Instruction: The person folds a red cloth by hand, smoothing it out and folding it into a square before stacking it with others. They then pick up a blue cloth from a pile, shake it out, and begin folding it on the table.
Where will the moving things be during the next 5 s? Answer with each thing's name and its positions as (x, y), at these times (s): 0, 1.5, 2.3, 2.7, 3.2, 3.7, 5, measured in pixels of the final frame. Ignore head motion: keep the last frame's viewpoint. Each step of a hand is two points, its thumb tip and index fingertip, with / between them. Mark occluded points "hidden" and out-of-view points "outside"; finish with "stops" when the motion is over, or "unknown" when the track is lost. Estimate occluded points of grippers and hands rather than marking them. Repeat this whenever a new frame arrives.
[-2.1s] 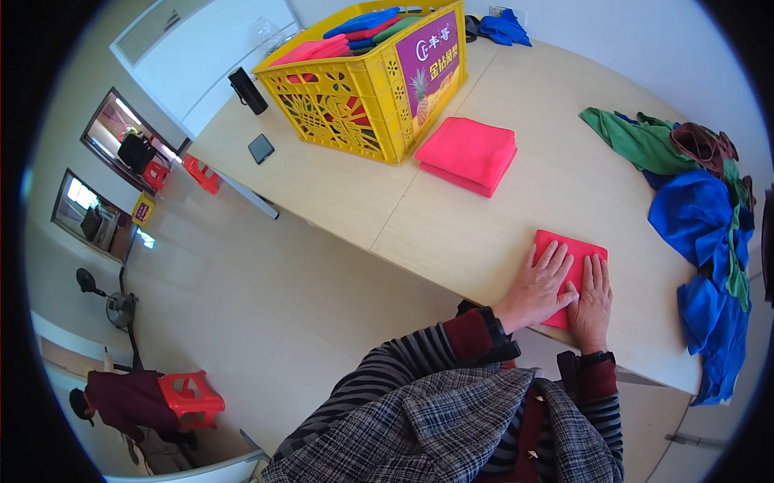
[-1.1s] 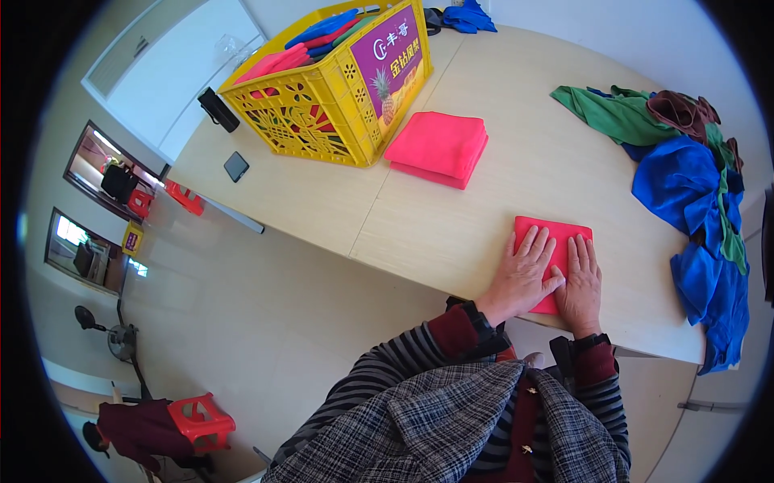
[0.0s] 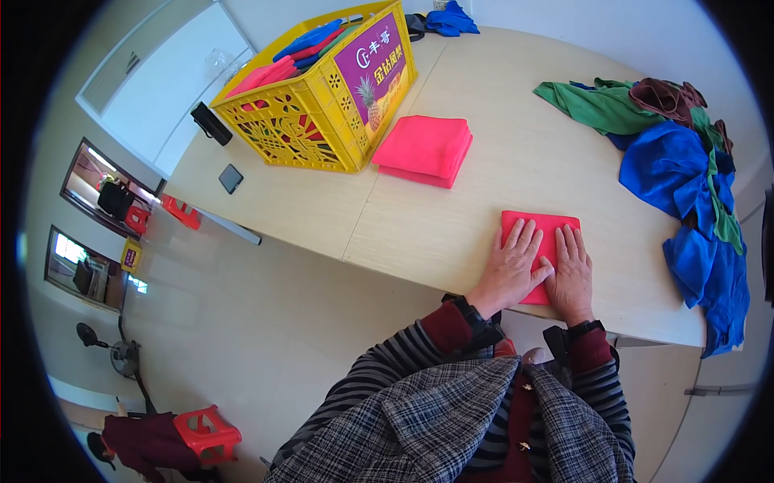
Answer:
folded red cloth: (539, 257) (431, 209) (421, 135) stops
blue cloth: (689, 263) (689, 263) (689, 263) (689, 263) (691, 258) (576, 247) (573, 283)
left hand: (550, 269)/(538, 230) (404, 198)/(409, 189) (409, 132)/(420, 137) (443, 219)/(450, 222) (474, 263)/(477, 260) (479, 263)/(479, 260) (471, 265)/(480, 257)
right hand: (545, 259)/(563, 230) (572, 296)/(580, 270) (574, 298)/(587, 272) (639, 276)/(637, 271) (703, 259)/(704, 264) (553, 307)/(555, 304) (608, 344)/(610, 333)

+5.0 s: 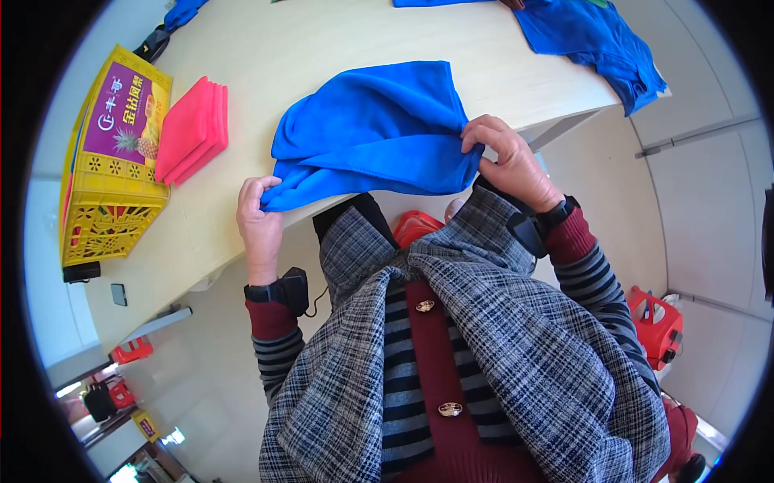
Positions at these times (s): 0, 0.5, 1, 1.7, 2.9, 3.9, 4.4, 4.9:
blue cloth: (375, 130) (367, 134) (364, 136) (361, 140) (361, 138) (348, 47) outside (331, 82)
left hand: (278, 195)/(277, 183) (279, 193)/(273, 171) (255, 194)/(246, 174) (260, 188)/(258, 181) (268, 176)/(262, 173) (120, 117)/(114, 102) (133, 18)/(132, 18) (265, 177)/(260, 173)
right hand: (477, 160)/(466, 147) (478, 163)/(469, 148) (471, 136)/(466, 127) (454, 126)/(446, 99) (455, 119)/(445, 109) outside outside (464, 99)/(458, 93)

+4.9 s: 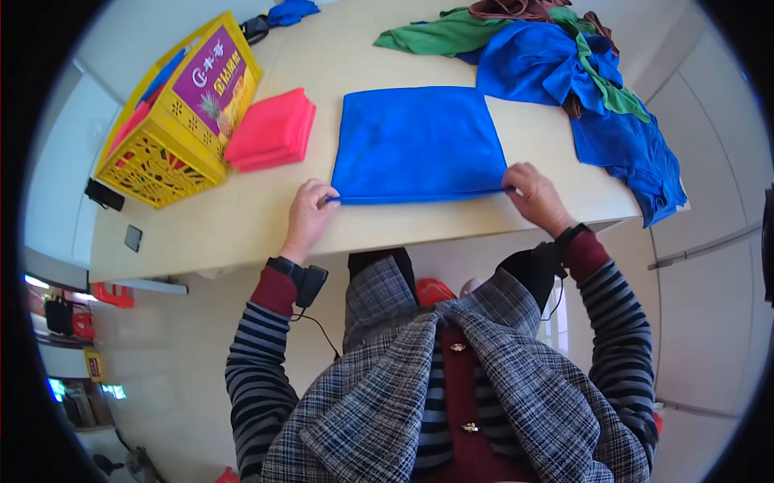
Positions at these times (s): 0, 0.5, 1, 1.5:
blue cloth: (417, 142) (430, 165) (437, 172) (451, 170)
left hand: (332, 199)/(330, 194) (339, 232)/(339, 228) (346, 242)/(346, 237) (509, 221)/(509, 214)
right hand: (515, 189)/(512, 183) (524, 221)/(522, 215) stops

